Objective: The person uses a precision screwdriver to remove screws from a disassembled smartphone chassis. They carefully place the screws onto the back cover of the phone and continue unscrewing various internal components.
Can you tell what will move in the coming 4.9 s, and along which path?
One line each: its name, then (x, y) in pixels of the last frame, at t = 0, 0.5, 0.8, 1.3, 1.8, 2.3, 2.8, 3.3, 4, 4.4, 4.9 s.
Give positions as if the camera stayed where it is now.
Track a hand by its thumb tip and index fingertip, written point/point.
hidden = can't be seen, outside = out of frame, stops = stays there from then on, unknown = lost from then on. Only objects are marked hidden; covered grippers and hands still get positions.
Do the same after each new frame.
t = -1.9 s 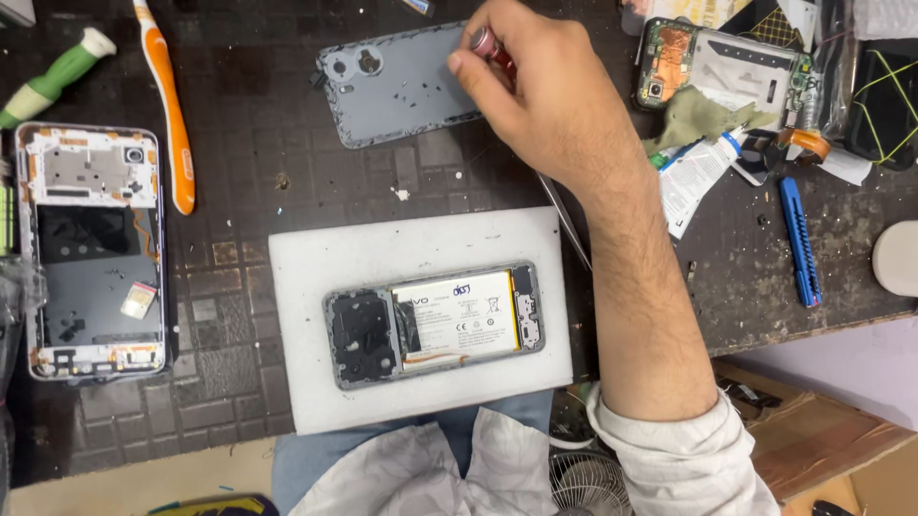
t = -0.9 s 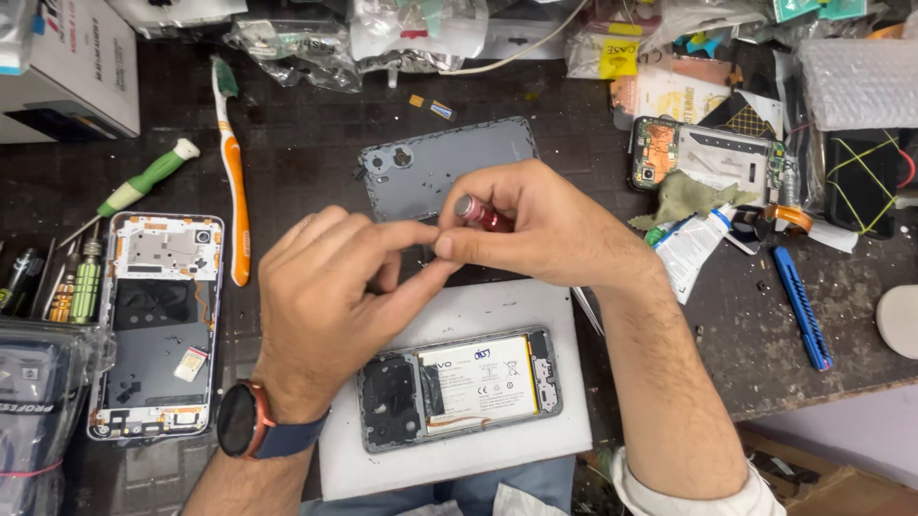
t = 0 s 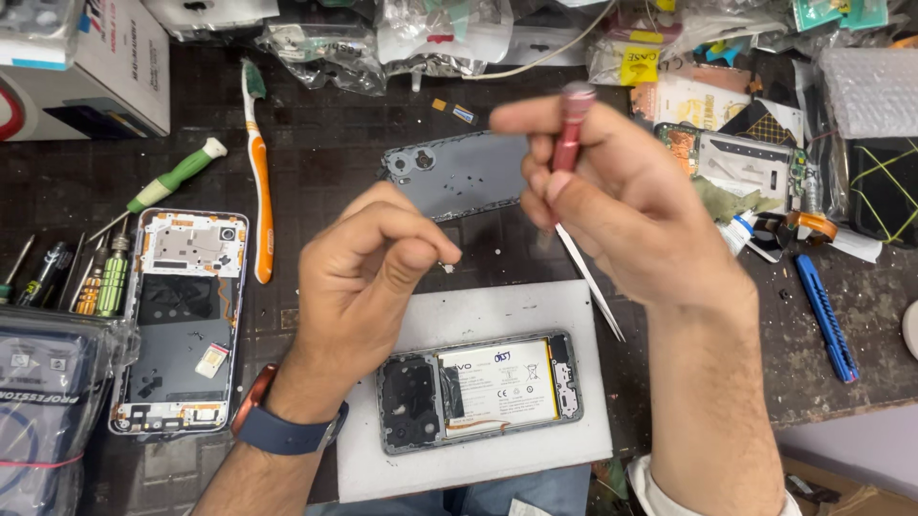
red precision screwdriver: (564, 161) (551, 161) (531, 167) (550, 164) (551, 167) (454, 401) (426, 401) (422, 401) (401, 430) (389, 418) (375, 404)
left hand: (438, 247)/(445, 253) (414, 226)/(429, 290) (418, 218)/(462, 261) (427, 224)/(453, 278) (360, 204)/(463, 267) (306, 186)/(425, 234) (302, 180)/(426, 230) (299, 184)/(426, 231) stops
right hand: (545, 184)/(513, 128) (538, 168)/(614, 79) (497, 195)/(607, 72) (497, 193)/(638, 68) (497, 188)/(667, 61) (438, 400)/(468, 371) (415, 414)/(423, 381) (407, 419)/(422, 379) (398, 440)/(375, 434) (376, 445)/(391, 420) (394, 426)/(431, 379)

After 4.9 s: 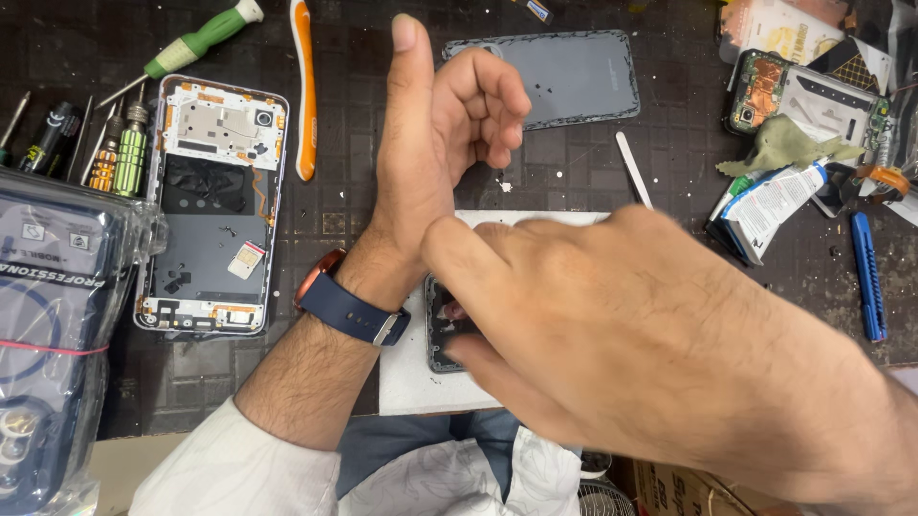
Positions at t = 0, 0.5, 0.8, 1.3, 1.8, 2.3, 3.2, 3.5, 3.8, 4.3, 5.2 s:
red precision screwdriver: (455, 311) hidden hidden hidden (489, 264) outside (604, 11) (591, 20) (587, 24) (595, 13) (520, 315)
left hand: (387, 19)/(513, 117) (392, 14)/(517, 115) (386, 14)/(513, 114) (384, 13)/(508, 112) (356, 13)/(484, 106) outside/(412, 103) (314, 1)/(420, 104) (312, 3)/(419, 102) (314, 1)/(420, 104) (305, 4)/(416, 104) outside/(415, 105)
right hand: (475, 336)/(521, 290) (485, 342)/(488, 289) (465, 352)/(504, 295) (498, 342)/(509, 291) (484, 289)/(473, 221) outside (583, 20)/outside (559, 36)/outside (559, 38)/outside outside (494, 341)/(546, 263)

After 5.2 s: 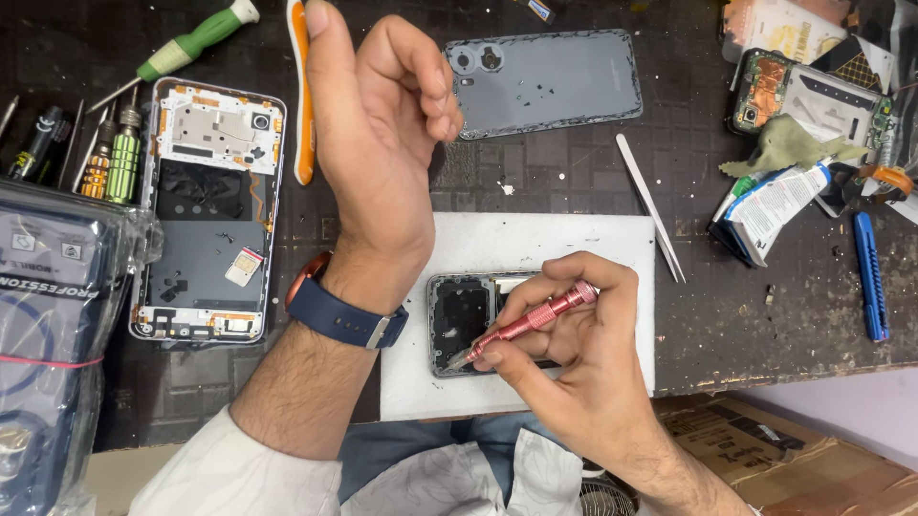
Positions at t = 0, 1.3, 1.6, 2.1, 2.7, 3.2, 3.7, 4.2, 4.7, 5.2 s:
red precision screwdriver: (525, 324) (530, 324) (529, 332) (484, 478) hidden hidden hidden hidden (659, 18) (605, 40)
left hand: (297, 3)/(420, 113) (310, 24)/(425, 107) (310, 24)/(424, 105) (311, 19)/(424, 109) (310, 9)/(422, 110) (310, 4)/(421, 114) (308, 3)/(419, 112) (314, 20)/(421, 110) (317, 0)/(422, 103) (322, 3)/(427, 109)
right hand: (498, 350)/(551, 271) (500, 349)/(552, 276) (497, 354)/(555, 289) (443, 505)/(417, 469) (473, 451)/(525, 426) (498, 449)/(531, 438) (500, 442)/(535, 438) (450, 440)/(427, 387) (606, 26)/outside (558, 64)/outside

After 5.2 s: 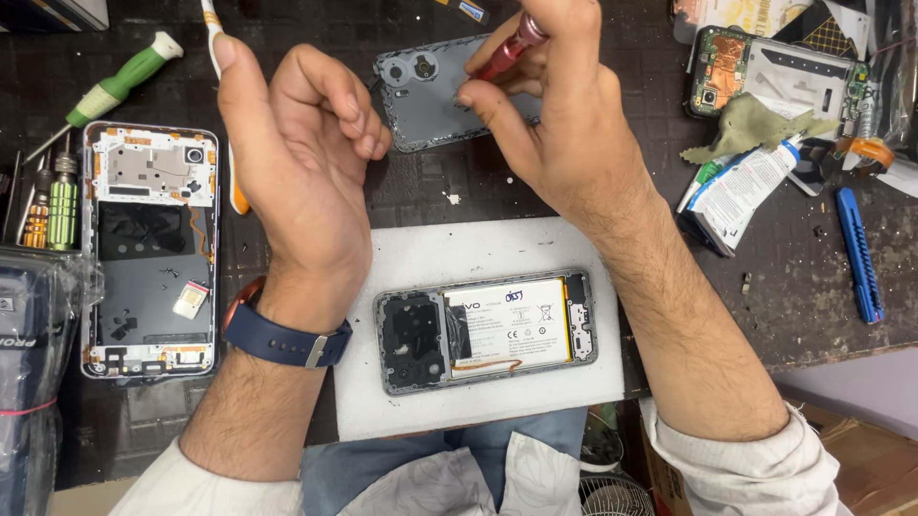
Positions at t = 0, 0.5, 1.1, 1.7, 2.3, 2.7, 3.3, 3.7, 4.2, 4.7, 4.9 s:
red precision screwdriver: (503, 56) (543, 37) (705, 257) (675, 250) (675, 252) (681, 255) (659, 277) (661, 277) (668, 279) (680, 269) (679, 268)
left hand: (206, 52)/(338, 139) (204, 54)/(330, 146) (210, 67)/(334, 154) (212, 72)/(332, 152) (212, 70)/(332, 154) (295, 80)/(375, 144) (558, 324)/(548, 295) (556, 318)/(546, 299) (559, 329)/(546, 293) (574, 305)/(533, 276) (571, 302)/(532, 276)
right hand: (468, 81)/(521, 2) (508, 44)/outside (659, 250)/(789, 197) (633, 252)/(730, 202) (628, 254)/(730, 203) (633, 254)/(735, 219) (618, 269)/(708, 242) (618, 268)/(709, 247) (624, 264)/(718, 246) (635, 258)/(730, 237) (635, 257)/(726, 242)

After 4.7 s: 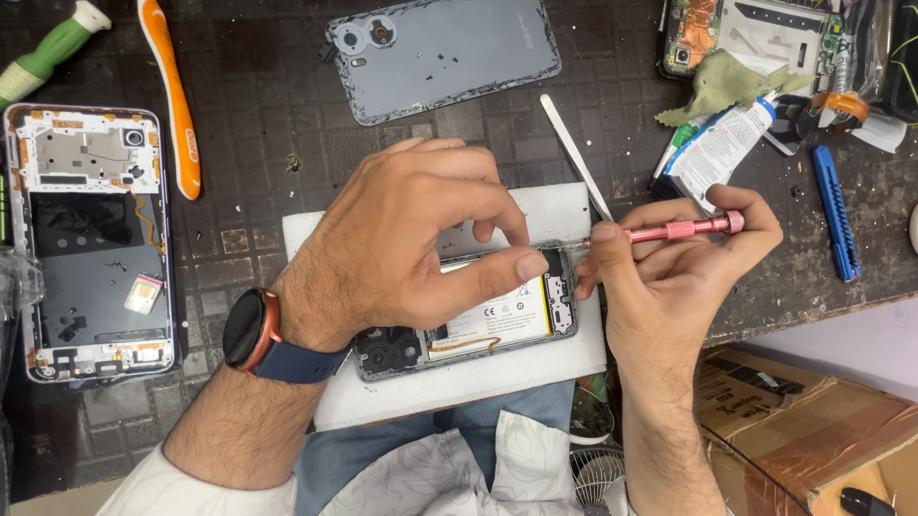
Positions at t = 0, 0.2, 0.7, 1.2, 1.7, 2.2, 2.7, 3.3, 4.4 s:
red precision screwdriver: (654, 234) (653, 233) (653, 234) (651, 255) (587, 264) (603, 242) (614, 237) (613, 228) (578, 246)
left hand: (541, 274)/(500, 247) (537, 271)/(499, 247) (536, 269)/(502, 245) (534, 265)/(500, 241) (529, 261)/(498, 246) (526, 256)/(498, 244) (525, 252)/(500, 246) (521, 247)/(499, 246) (506, 221)/(482, 244)
right hand: (608, 225)/(703, 198) (608, 224)/(699, 203) (602, 223)/(698, 207) (594, 236)/(708, 237) (594, 268)/(620, 253) (608, 266)/(662, 235) (595, 255)/(667, 223) (588, 249)/(665, 218) (570, 271)/(623, 229)

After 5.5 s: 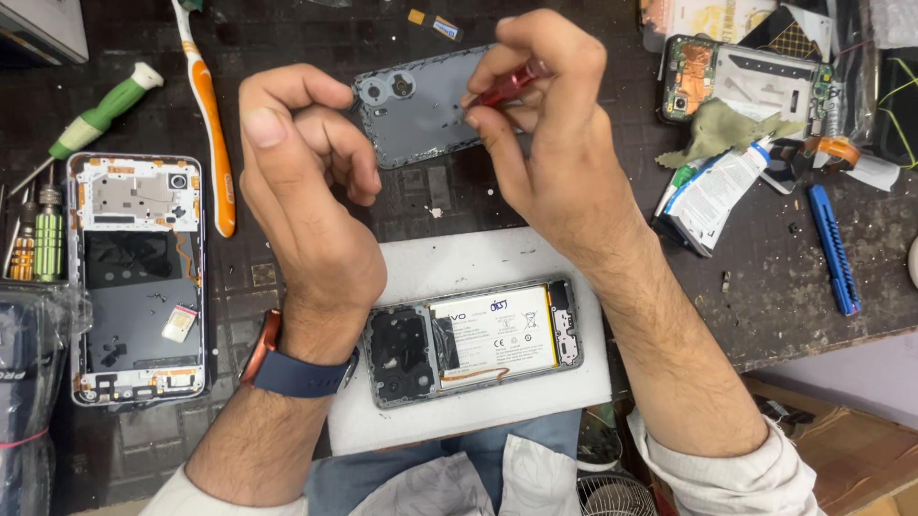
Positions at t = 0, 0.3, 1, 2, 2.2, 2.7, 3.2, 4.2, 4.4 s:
red precision screwdriver: (508, 86) (495, 86) (509, 143) (468, 233) (468, 232) (469, 234) (470, 232) hidden hidden
left hand: (255, 126)/(341, 116) (252, 124)/(336, 111) (213, 122)/(323, 105) (228, 110)/(340, 110) (223, 110)/(339, 111) (236, 140)/(342, 114) (225, 127)/(334, 115) (218, 111)/(327, 108) (210, 99)/(328, 109)
right hand: (480, 105)/(526, 43) (475, 100)/(518, 47) (487, 172)/(538, 53) (439, 261)/(475, 165) (440, 261)/(476, 167) (442, 261)/(476, 169) (441, 261)/(477, 169) (425, 348)/(393, 300) (418, 355)/(385, 338)

